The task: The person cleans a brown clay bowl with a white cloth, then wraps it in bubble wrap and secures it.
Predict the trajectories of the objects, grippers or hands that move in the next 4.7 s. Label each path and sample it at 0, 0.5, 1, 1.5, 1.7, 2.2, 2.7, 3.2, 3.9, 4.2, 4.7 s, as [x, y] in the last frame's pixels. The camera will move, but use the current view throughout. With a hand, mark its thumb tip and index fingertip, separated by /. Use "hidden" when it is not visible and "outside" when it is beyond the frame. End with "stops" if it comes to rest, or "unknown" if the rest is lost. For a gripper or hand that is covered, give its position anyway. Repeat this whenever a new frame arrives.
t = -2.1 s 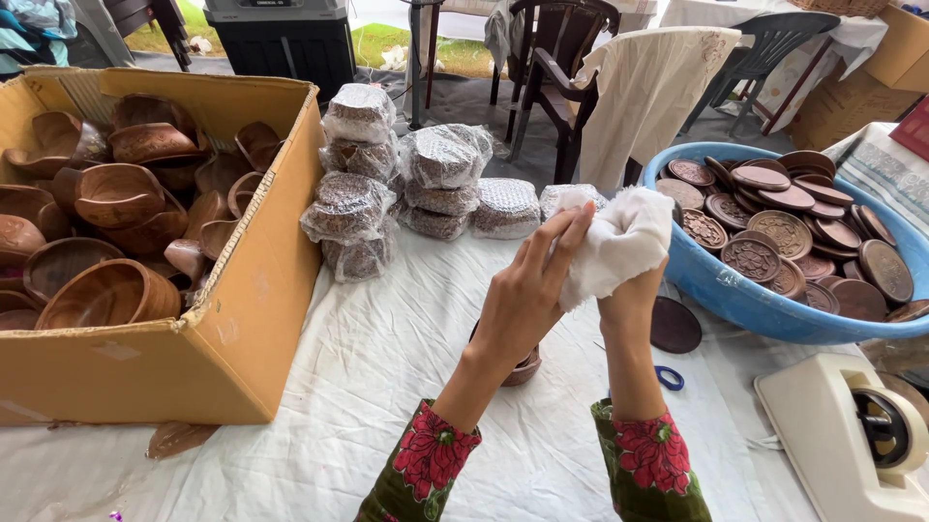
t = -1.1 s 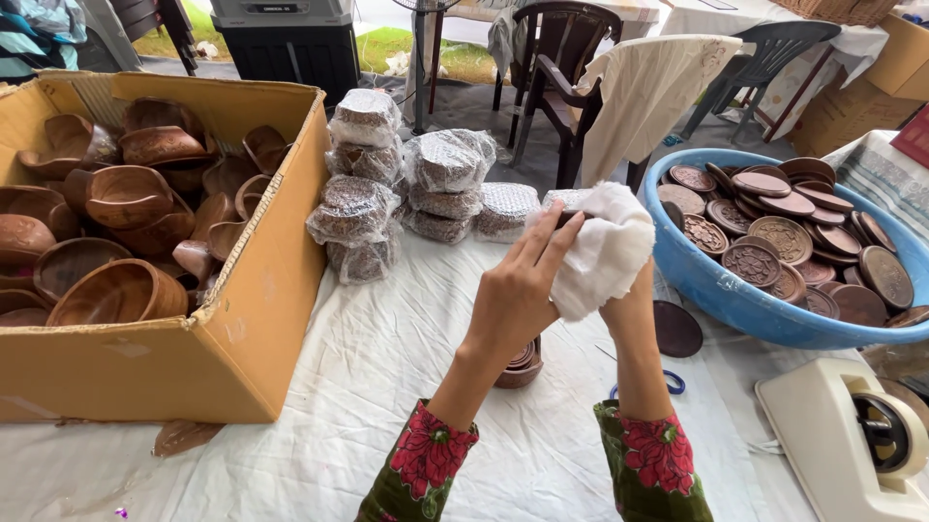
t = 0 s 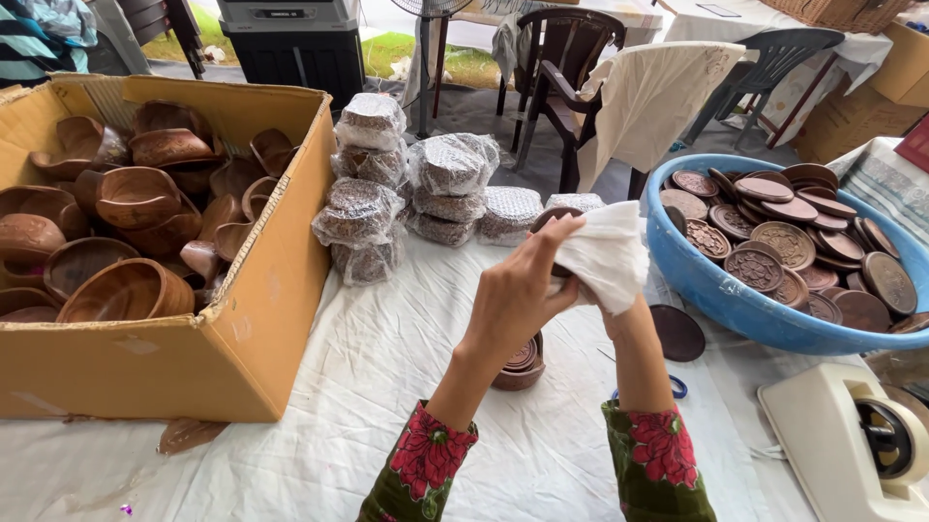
white cloth: [610, 252] [585, 261] [671, 253] [679, 251] [675, 254] [678, 256] [669, 252] [676, 311] [659, 306] [673, 317] [673, 317]
round brown coaster: [562, 236] [540, 278] [520, 332] [509, 344] [515, 349] [517, 349] [515, 348] [512, 349] stops
brown bowl-shaped holder with coasters: [520, 364] [520, 364] [520, 364] [520, 364] [520, 364] [520, 364] [520, 364] [520, 364] [520, 364] [520, 364] [498, 377]
left hand: [583, 284]/[572, 219] [556, 306]/[542, 236] [524, 306]/[524, 304] [502, 321]/[503, 315] [500, 334]/[502, 320] [505, 352]/[488, 325] [492, 343]/[488, 322] [494, 325]/[484, 299] [500, 313]/[482, 296] [514, 311]/[502, 289] [479, 331]/[460, 308]
right hand: [584, 255]/[586, 227] [562, 265]/[568, 240] [597, 303]/[604, 277] [632, 321]/[643, 293] [643, 326]/[656, 297] [626, 286]/[646, 252] [642, 277]/[667, 237] [693, 312]/[689, 294] [649, 315]/[663, 318] [629, 277]/[649, 263] [496, 359]/[519, 306]

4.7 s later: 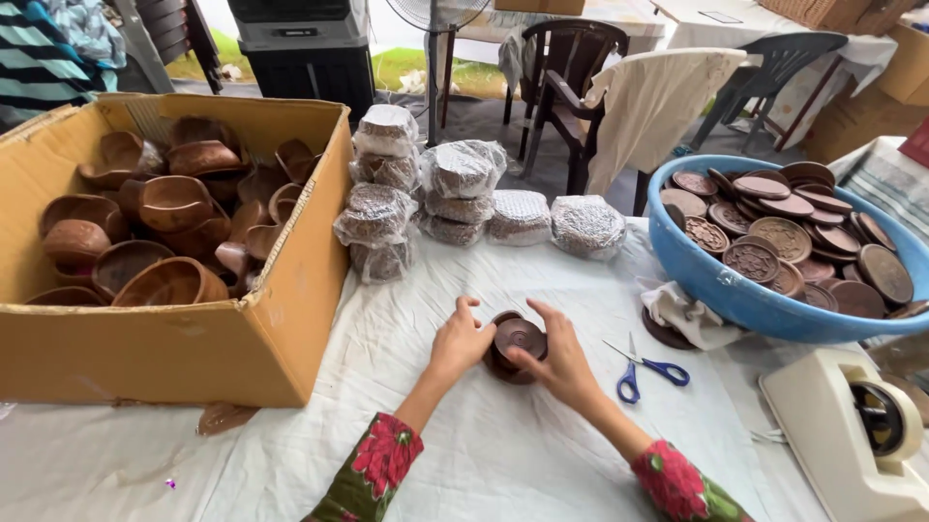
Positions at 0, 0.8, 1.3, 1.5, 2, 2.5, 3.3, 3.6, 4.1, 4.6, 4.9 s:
round brown coaster: [520, 341] [529, 339] [525, 340] [524, 344] [530, 348] stops
left hand: [493, 324]/[475, 302] [502, 326]/[495, 306] [509, 332]/[496, 303] [511, 335]/[499, 303] [509, 333]/[499, 306] [509, 336]/[499, 309] [515, 342]/[501, 314] [497, 321]/[493, 307] [513, 335]/[503, 311] [506, 325]/[504, 312] [507, 327]/[503, 313]
right hand: [510, 348]/[533, 297] [520, 363]/[539, 306] [519, 377]/[536, 302] [520, 383]/[529, 302] [524, 383]/[531, 303] [531, 386]/[540, 324] [525, 376]/[544, 305] [531, 374]/[551, 305] [532, 380]/[547, 307] [528, 381]/[539, 310] [528, 384]/[530, 311]

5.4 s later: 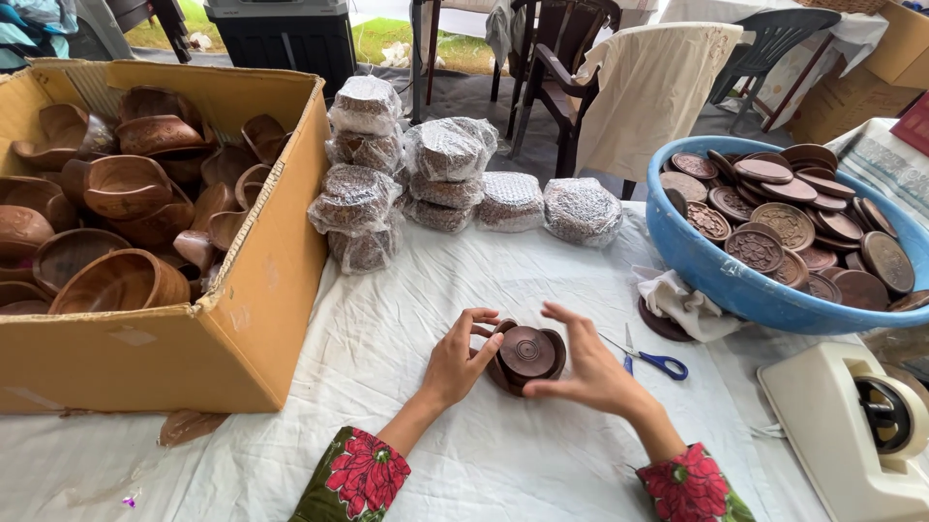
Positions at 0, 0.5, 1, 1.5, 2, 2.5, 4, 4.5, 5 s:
round brown coaster: [527, 351] [527, 348] [521, 344] [517, 339] [519, 335] stops
brown bowl-shaped holder with coasters: [523, 358] [524, 358] [520, 353] [516, 348] [518, 344] stops
left hand: [500, 335]/[493, 313] [504, 338]/[488, 312] [494, 327]/[486, 316] [520, 373]/[489, 304] [519, 381]/[490, 302] [492, 330]/[480, 298] [493, 331]/[498, 321] stops
right hand: [527, 394]/[547, 305] [555, 336]/[546, 322] [559, 326]/[548, 317] [541, 377]/[542, 311] [537, 377]/[545, 305] [557, 332]/[546, 314] unknown

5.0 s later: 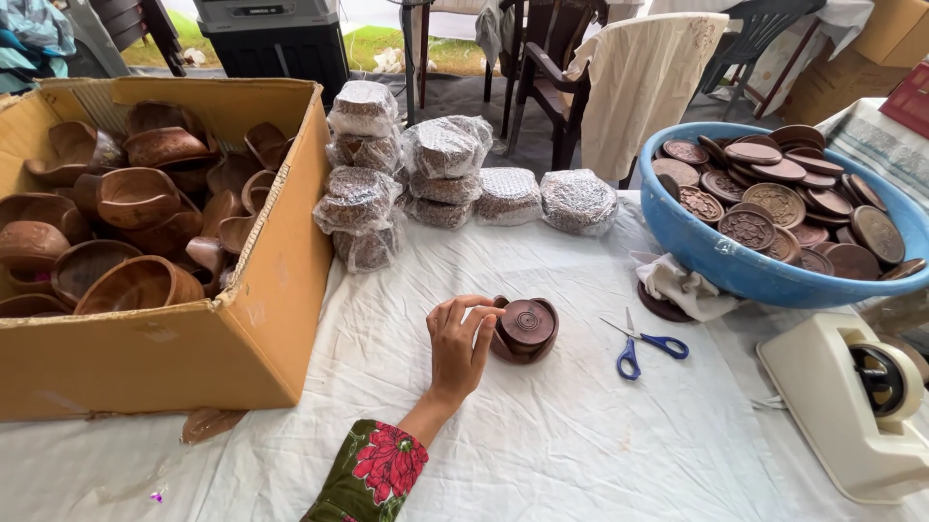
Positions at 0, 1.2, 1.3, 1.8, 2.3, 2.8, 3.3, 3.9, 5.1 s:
clear bubble wrap sheet: hidden [554, 259] [554, 263] [547, 268] [507, 334] [512, 319] [503, 324] [516, 320] [472, 296]
left hand: [494, 317]/[501, 312] [527, 246]/[497, 251] [512, 238]/[498, 258] [442, 207]/[439, 214] [493, 245]/[465, 239] [513, 256]/[465, 254] [500, 253]/[481, 247] [505, 251]/[489, 252] [473, 242]/[455, 247]

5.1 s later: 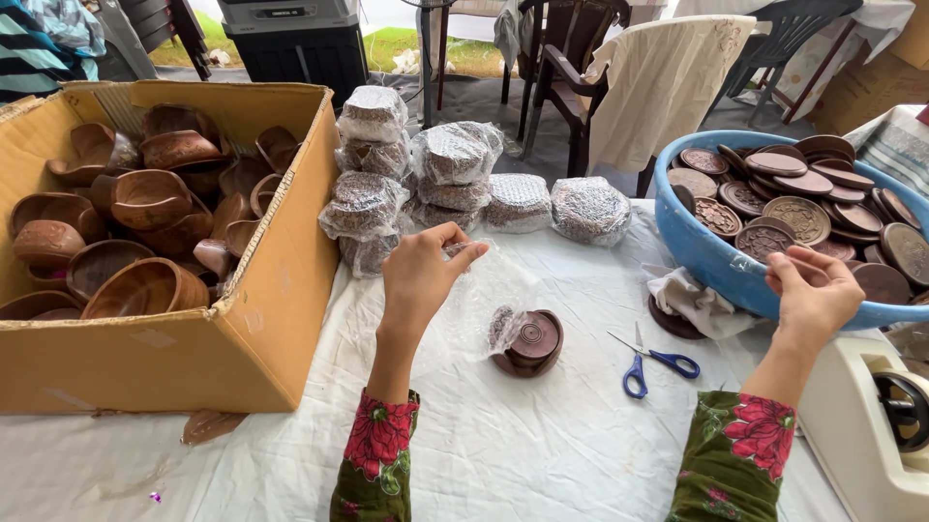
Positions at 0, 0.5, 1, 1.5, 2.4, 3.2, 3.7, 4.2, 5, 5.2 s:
round brown coaster: [533, 335] [533, 335] [533, 335] [533, 335] [533, 335] [529, 335] [530, 332] [525, 333] [557, 316] [565, 310]
brown bowl-shaped holder with coasters: [525, 344] [525, 344] [525, 344] [525, 344] [525, 344] [529, 345] [536, 345] [534, 343] [560, 325] [567, 319]
clear bubble wrap sheet: [482, 302] [476, 307] [509, 312] [564, 277] [567, 331] [480, 348] [472, 348] [477, 351] [481, 352] [490, 340]
left hand: [485, 247]/[467, 251] [487, 249]/[466, 256] [533, 269]/[510, 268] [545, 284]/[502, 195] [582, 290]/[520, 219] [468, 266]/[458, 249] [467, 295]/[456, 264] [470, 299]/[449, 252] [490, 356]/[492, 310] [520, 330]/[501, 289]
right hand: [773, 252]/[792, 249] [778, 264]/[821, 251] [551, 297]/[563, 216] [601, 242]/[603, 220] [574, 245]/[579, 227] [531, 381]/[506, 298] [526, 376]/[510, 301] [521, 393]/[502, 289] [551, 373]/[535, 276] [555, 373]/[536, 264]

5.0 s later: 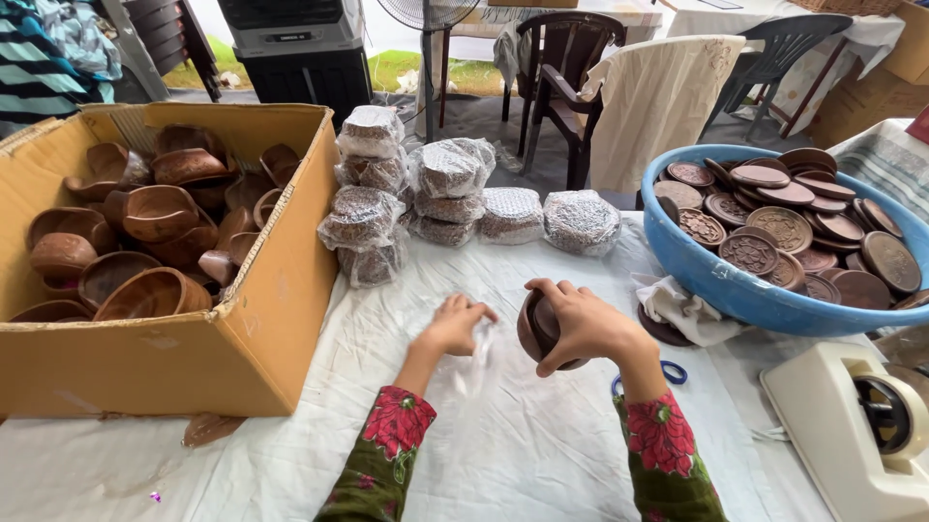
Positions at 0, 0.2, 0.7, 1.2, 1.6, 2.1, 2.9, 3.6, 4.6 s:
round brown coaster: [549, 319] [554, 312] [576, 304] [549, 314] [538, 317] [496, 290] [540, 301] hidden hidden
brown bowl-shaped holder with coasters: [552, 328] [557, 321] [575, 311] [548, 319] [536, 322] [500, 301] [539, 318] [535, 323] [538, 335]
clear bubble wrap sheet: [479, 355] [488, 345] [496, 343] [506, 343] [525, 354] stops
left hand: [489, 362]/[492, 317] [519, 337]/[501, 297] [526, 342]/[528, 329] [598, 383]/[571, 337] [513, 309]/[521, 308] [485, 300]/[484, 297] [526, 341]/[517, 289] [521, 315]/[495, 305] [540, 314]/[550, 319]
right hand: [545, 376]/[531, 282] [549, 375]/[531, 270] [563, 362]/[557, 258] [544, 364]/[538, 267] [535, 367]/[526, 270] [519, 370]/[505, 269] [550, 344]/[556, 307] [554, 316]/[560, 322] [546, 323]/[557, 290]

